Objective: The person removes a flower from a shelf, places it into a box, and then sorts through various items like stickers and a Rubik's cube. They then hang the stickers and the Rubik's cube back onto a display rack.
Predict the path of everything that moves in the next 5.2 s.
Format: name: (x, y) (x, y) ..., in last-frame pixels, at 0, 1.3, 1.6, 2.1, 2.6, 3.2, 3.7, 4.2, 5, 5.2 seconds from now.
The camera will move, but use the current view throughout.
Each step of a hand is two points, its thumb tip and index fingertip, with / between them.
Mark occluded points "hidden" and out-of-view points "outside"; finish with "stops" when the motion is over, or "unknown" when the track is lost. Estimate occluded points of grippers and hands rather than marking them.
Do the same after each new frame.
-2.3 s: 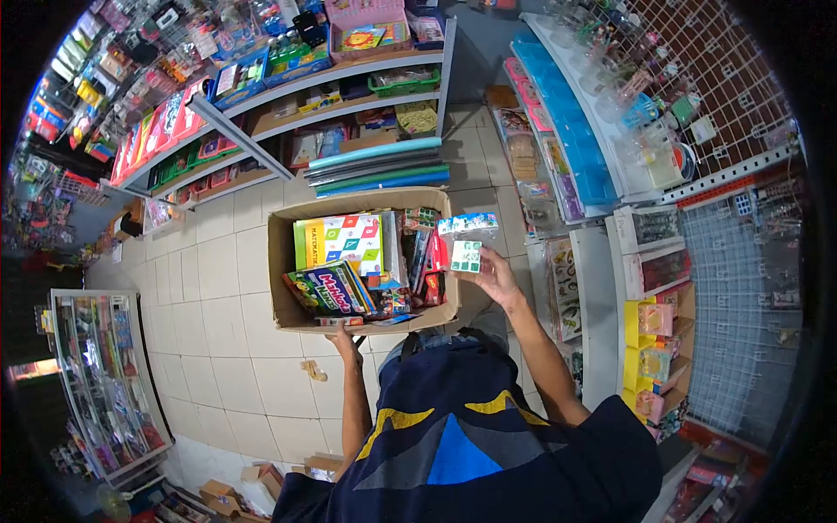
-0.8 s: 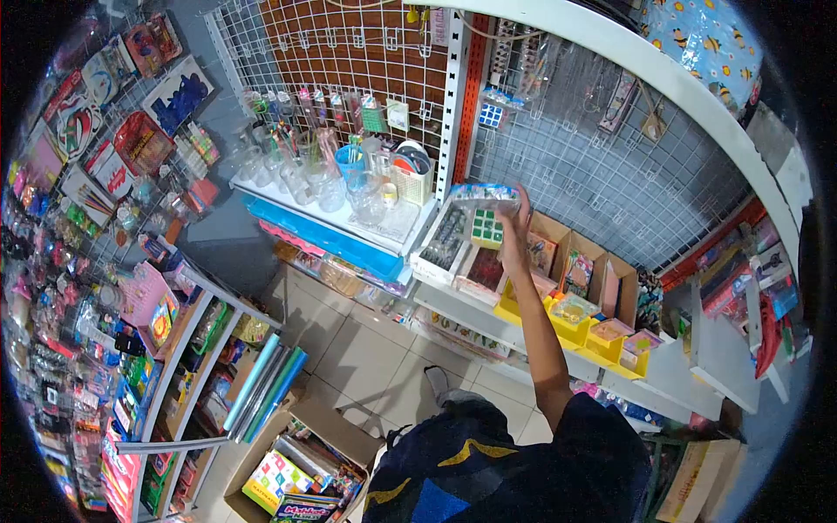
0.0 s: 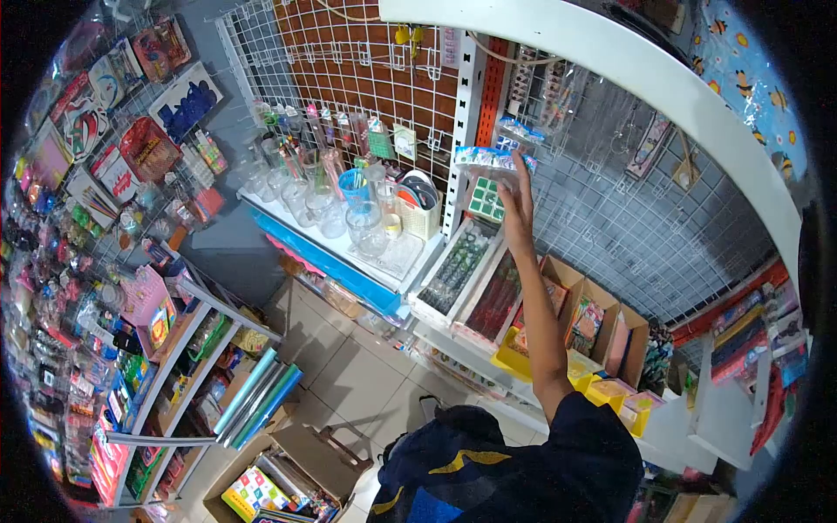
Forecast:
bagged puzzle cube with blue-white header: (488, 195) (501, 153) stops
left hand: (282, 479)/(275, 489) (287, 485)/(282, 498) (289, 491)/(285, 505) (293, 503)/(291, 517) (300, 522)/outside outside outside outside stops
right hand: (502, 183)/(515, 153) (515, 146)/(528, 129) (515, 144)/(532, 128) (504, 160)/(531, 140) (504, 161)/(530, 140) (492, 206)/(507, 192) (328, 461)/(321, 458) (291, 478)/(281, 476) (281, 450)/(278, 447) (282, 453)/(266, 446)

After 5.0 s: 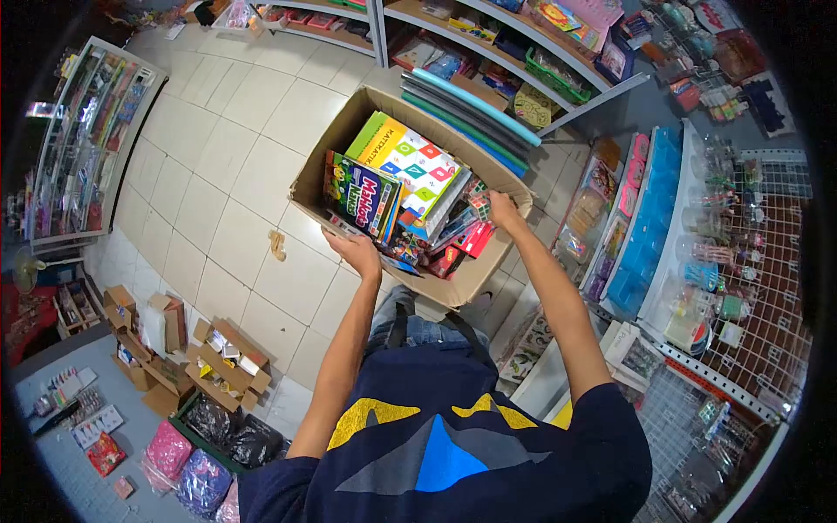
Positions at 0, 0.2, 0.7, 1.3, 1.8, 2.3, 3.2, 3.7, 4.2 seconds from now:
bagged puzzle cube with green-blue header: (481, 203) (482, 207) (483, 208) (541, 247) (580, 277) (609, 322) (650, 457) (669, 475) (691, 484)
left hand: (350, 235)/(323, 226) (350, 235)/(324, 226) (349, 236)/(324, 227) (346, 238)/(322, 228) (350, 243)/(325, 226) (348, 242)/(319, 228) (418, 221)/(397, 217) (513, 247)/(502, 233) (522, 252)/(513, 238)
right hand: (489, 203)/(486, 194) (493, 210)/(492, 184) (489, 224)/(487, 216) (546, 236)/(551, 233) (598, 273)/(586, 245) (604, 312)/(594, 277) (626, 446)/(634, 438) (647, 455)/(652, 447) (674, 464)/(672, 476)

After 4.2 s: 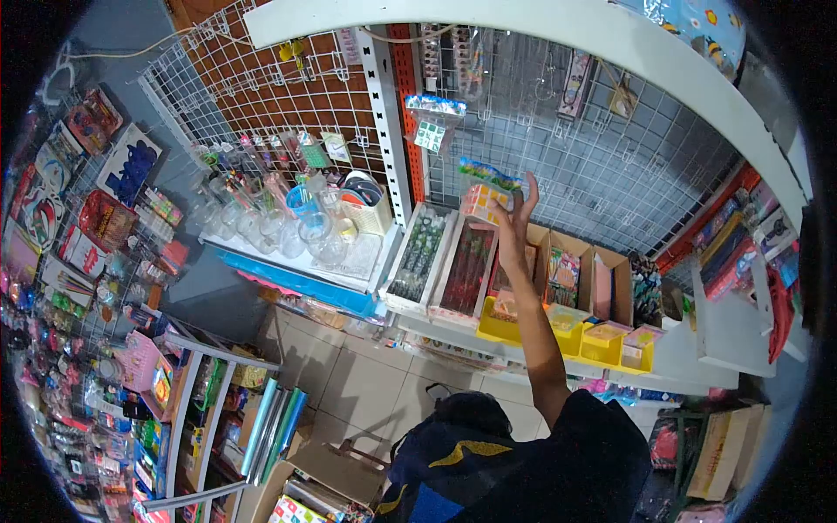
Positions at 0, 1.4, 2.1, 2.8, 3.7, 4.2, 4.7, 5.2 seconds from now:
bagged puzzle cube with green-blue header: (485, 201) (474, 140) (479, 133) (487, 129) (485, 139) stops
left hand: (321, 466)/(311, 476) (324, 473)/(313, 483) (326, 492)/(317, 503) outside outside outside stops
right hand: (495, 202)/(524, 174) (475, 139)/(492, 117) (477, 134)/(488, 116) (482, 133)/(488, 117) (363, 489)/(355, 488) (316, 504)/(314, 502) (314, 478)/(297, 470) (310, 482)/(291, 474)

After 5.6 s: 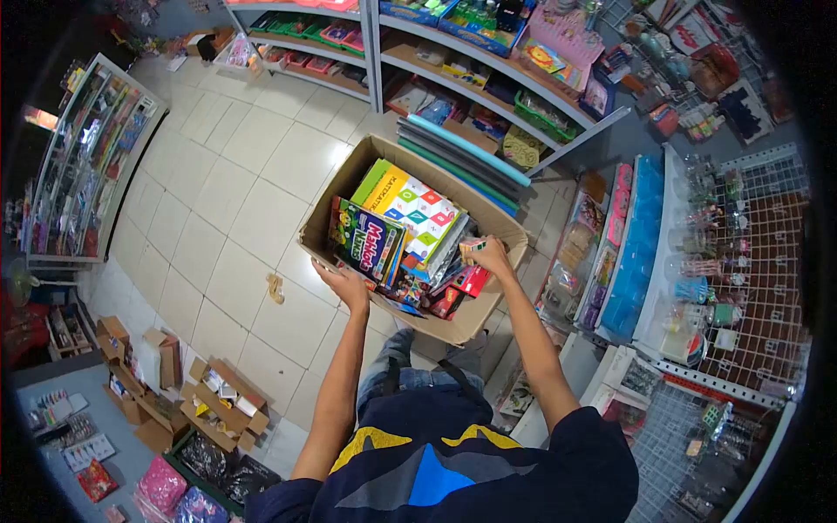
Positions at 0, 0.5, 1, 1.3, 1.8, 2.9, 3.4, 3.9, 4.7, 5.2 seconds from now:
bagged puzzle cube with green-blue header: (472, 251) (503, 277) (491, 295) (491, 301) (499, 321) (578, 375) (661, 436) (698, 458) (702, 449) (699, 448)
left hand: (342, 270)/(312, 259) (342, 270)/(313, 260) (385, 260)/(373, 251) (478, 300)/(475, 288) (490, 306)/(483, 289) (562, 337)/(563, 303) (486, 304)/(488, 278) (477, 295)/(481, 270) stops
right hand: (465, 256)/(484, 242) (512, 284)/(501, 262) (499, 311)/(510, 273) (495, 316)/(514, 272) (503, 328)/(532, 289) (572, 378)/(587, 361) (660, 436)/(671, 438) (698, 459)/(705, 463) (701, 452)/(706, 456) (699, 449)/(704, 455)

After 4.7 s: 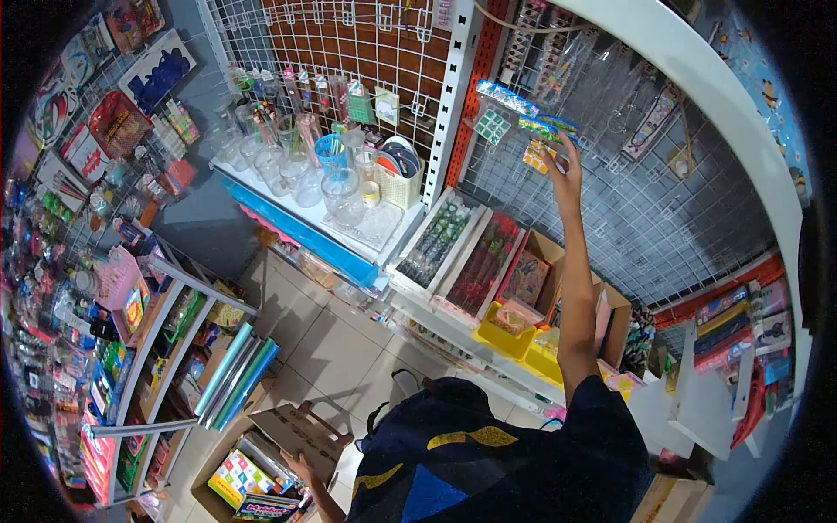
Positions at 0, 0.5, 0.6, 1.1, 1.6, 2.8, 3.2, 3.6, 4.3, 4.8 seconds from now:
left hand: (300, 451)/(280, 446) (299, 453)/(279, 445) (299, 453)/(280, 445) (299, 451)/(282, 444) (298, 451)/(280, 445) (306, 520)/(286, 520) outside/(292, 522) stops
right hand: (544, 150)/(559, 132) (546, 142)/(561, 126) (548, 141)/(563, 124) (544, 139)/(561, 125) (545, 157)/(572, 137) (283, 452)/(279, 451) (293, 466)/(292, 460) (293, 446)/(299, 444) (264, 430)/(261, 422) (267, 430)/(268, 425)

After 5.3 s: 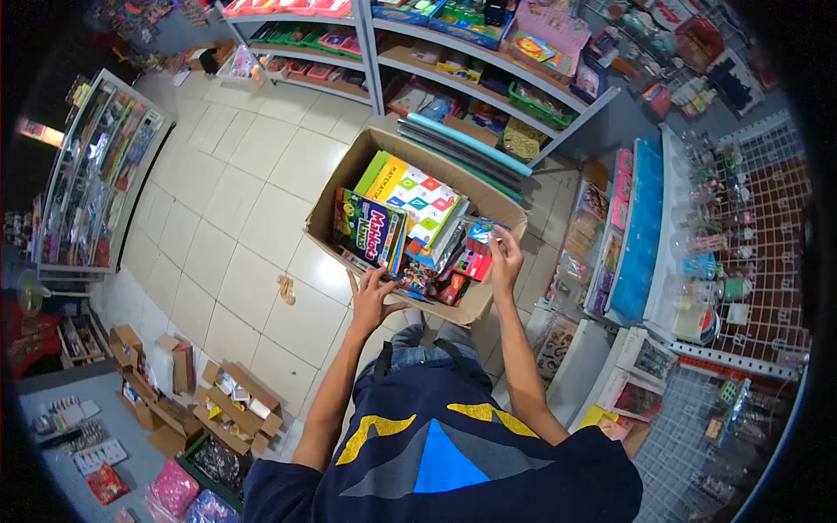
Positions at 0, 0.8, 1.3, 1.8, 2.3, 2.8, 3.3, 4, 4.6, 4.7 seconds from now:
bagged puzzle cube with yellow and red faces: (479, 235) (534, 271) (559, 283) (638, 343) (714, 435) (721, 434) (719, 430) stops
left hand: (407, 306)/(397, 288) (409, 307)/(402, 287) (409, 307)/(402, 286) (419, 317)/(408, 277) (523, 310)/(528, 274) (513, 300)/(518, 271) (514, 300)/(520, 273) (512, 299)/(525, 273) (417, 316)/(383, 306) (399, 309)/(357, 302)
right hand: (488, 237)/(496, 226) (557, 260)/(539, 241) (580, 283)/(578, 266) (644, 346)/(657, 339) (716, 435)/(721, 444) (723, 434)/(727, 444) (721, 429)/(726, 439) (697, 420)/(700, 432) (528, 285)/(528, 279) (506, 272)/(505, 266)

